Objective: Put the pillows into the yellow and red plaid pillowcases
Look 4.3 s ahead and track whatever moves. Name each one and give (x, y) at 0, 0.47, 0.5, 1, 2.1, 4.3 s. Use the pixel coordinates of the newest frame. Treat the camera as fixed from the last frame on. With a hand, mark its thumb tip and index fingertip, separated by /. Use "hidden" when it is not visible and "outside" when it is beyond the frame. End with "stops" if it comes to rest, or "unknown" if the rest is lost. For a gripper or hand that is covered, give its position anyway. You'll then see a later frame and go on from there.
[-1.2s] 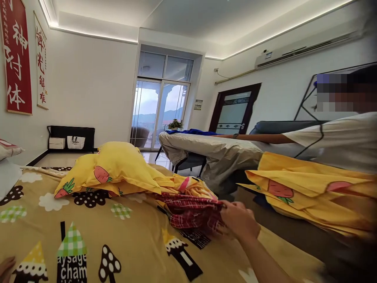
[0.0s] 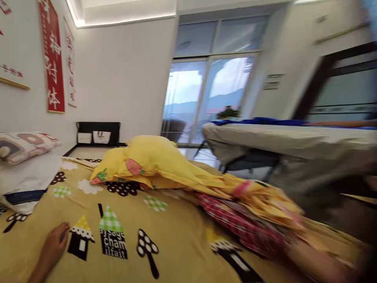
red plaid pillowcase with dog print: hidden hidden hidden (140, 198) outside (128, 161)

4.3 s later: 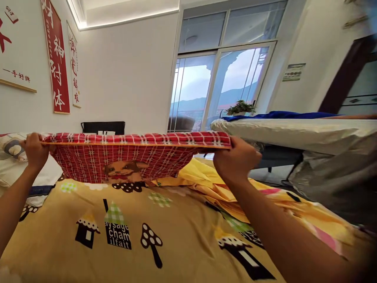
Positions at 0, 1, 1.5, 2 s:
red plaid pillowcase with dog print: (127, 155) (126, 204) (126, 222) (128, 205)

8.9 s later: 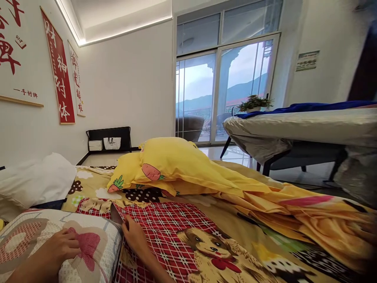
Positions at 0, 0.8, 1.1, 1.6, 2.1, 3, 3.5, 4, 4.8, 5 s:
red plaid pillowcase with dog print: (168, 240) (172, 242) (173, 253) (172, 248) (167, 249) (170, 244) (165, 229) (164, 239) (168, 252) (168, 258)
white pillow with pink and grey pattern: hidden (68, 238) (65, 244) (67, 242) (62, 240) (67, 235) (71, 226) (67, 229) (58, 235) (59, 237)
right hand: (126, 224)/(124, 227) (124, 236)/(120, 226) (139, 282)/(131, 262) (121, 276)/(116, 268) (107, 275)/(104, 273) (123, 210)/(124, 215) (117, 201)/(115, 201) (117, 201)/(115, 201) (105, 240)/(102, 243) (102, 279)/(103, 281)

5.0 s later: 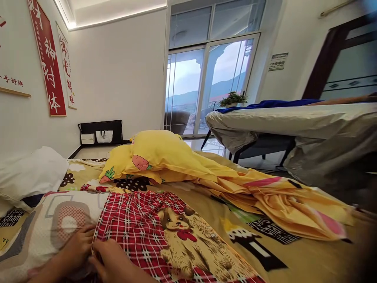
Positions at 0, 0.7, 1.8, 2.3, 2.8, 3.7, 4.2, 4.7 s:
red plaid pillowcase with dog print: (153, 236) (152, 223) (155, 223) (153, 228) (160, 237) (162, 240) (162, 231) (162, 224)
white pillow with pink and grey pattern: (53, 228) (60, 227) (66, 223) (69, 225) (70, 219) (71, 209) (72, 229) (79, 229)
left hand: (93, 264)/(105, 246) (94, 203)/(87, 211) (110, 197)/(111, 202) (92, 231)/(99, 214) (88, 244)/(101, 237) (97, 219)/(108, 219) (117, 272)/(119, 277) (102, 256)/(107, 247)
right hand: (95, 260)/(96, 262) (107, 191)/(108, 190) (110, 181)/(109, 184) (121, 204)/(119, 204) (132, 263)/(128, 265) (111, 247)/(108, 247) unknown

